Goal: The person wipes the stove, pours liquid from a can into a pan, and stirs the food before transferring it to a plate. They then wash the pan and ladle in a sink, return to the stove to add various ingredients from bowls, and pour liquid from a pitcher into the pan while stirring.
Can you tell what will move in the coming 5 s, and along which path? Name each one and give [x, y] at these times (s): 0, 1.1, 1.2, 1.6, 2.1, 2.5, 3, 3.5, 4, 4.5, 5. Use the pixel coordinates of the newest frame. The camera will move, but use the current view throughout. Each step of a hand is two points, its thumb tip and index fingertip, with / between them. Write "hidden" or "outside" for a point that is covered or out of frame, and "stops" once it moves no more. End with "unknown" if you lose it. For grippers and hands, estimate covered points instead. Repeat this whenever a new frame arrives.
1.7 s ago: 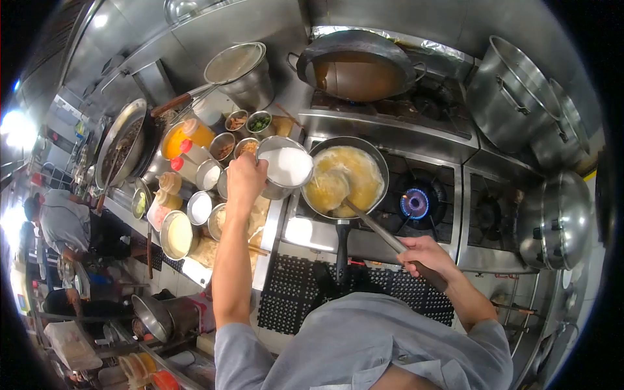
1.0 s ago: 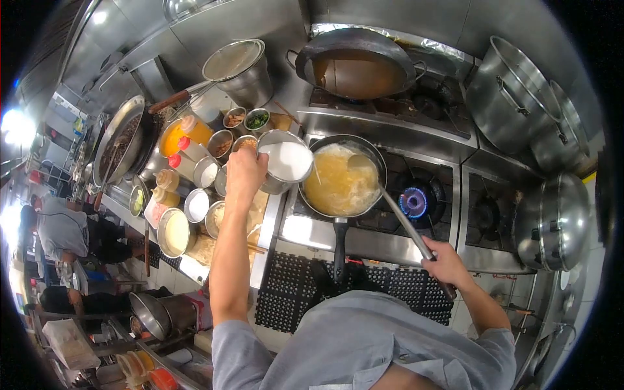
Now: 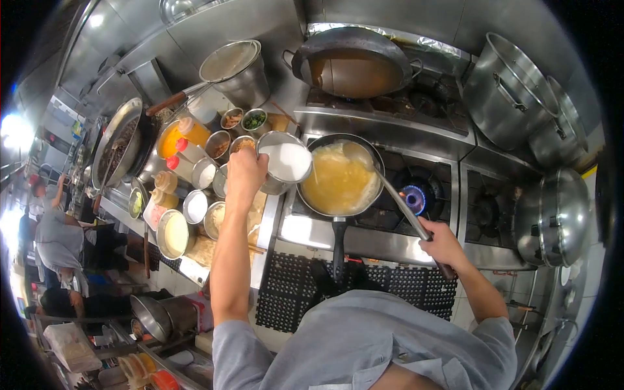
long-handled metal ladle: [398, 200] [400, 204] [405, 222] [375, 228] [395, 196] [395, 232] [384, 199] [399, 228] [377, 206] [404, 217] [373, 221]
right hand: [419, 245]/[418, 217] [425, 248]/[422, 221] [428, 261]/[421, 238] [397, 253]/[392, 251] [418, 237]/[414, 210] [418, 261]/[408, 251] [402, 235]/[394, 221] [424, 265]/[414, 248] [399, 237]/[392, 232] [430, 260]/[427, 233] [392, 251]/[383, 243]

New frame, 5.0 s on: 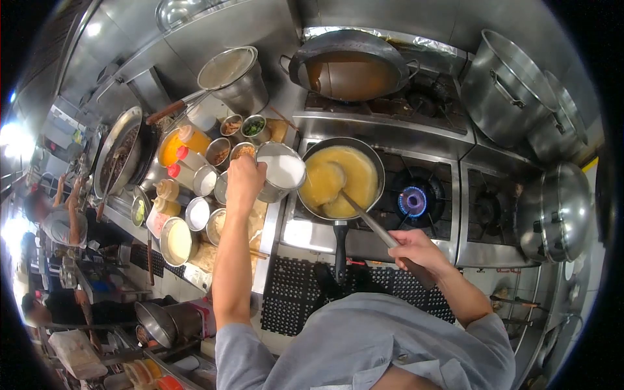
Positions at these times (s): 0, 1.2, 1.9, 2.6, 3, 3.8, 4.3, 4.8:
long-handled metal ladle: [372, 224] [386, 204] [374, 231] [398, 238] [376, 227] [379, 238] [396, 206] [380, 237]
left hand: [261, 165]/[254, 171] [268, 162]/[259, 167] [265, 161]/[257, 164] [270, 159]/[263, 162] [271, 162]/[263, 165] [271, 160]/[263, 162] stops
right hand: [392, 254]/[384, 246] [406, 246]/[402, 222] [395, 258]/[386, 252] [420, 275]/[413, 255] [394, 261]/[383, 245] [398, 267]/[389, 257] [415, 253]/[416, 224] [399, 265]/[390, 259]

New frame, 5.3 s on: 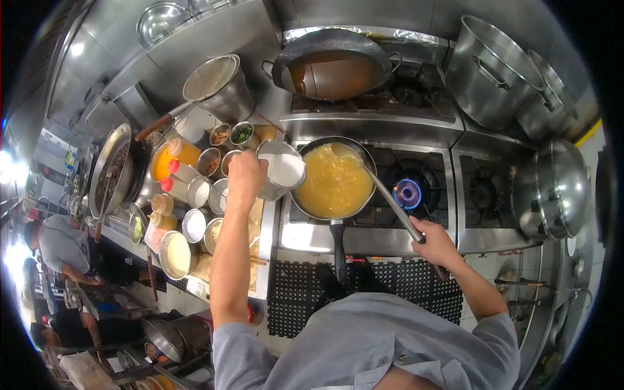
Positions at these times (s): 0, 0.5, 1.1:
steel pitcher of white liquid: [280, 170] [283, 170] [276, 201]
long-handled metal ladle: [390, 200] [373, 232] [376, 192]
left hand: [262, 162]/[254, 165] [264, 163]/[256, 166] [257, 220]/[261, 228]
right hand: [414, 246]/[411, 217] [397, 261]/[387, 253] [400, 227]/[397, 204]

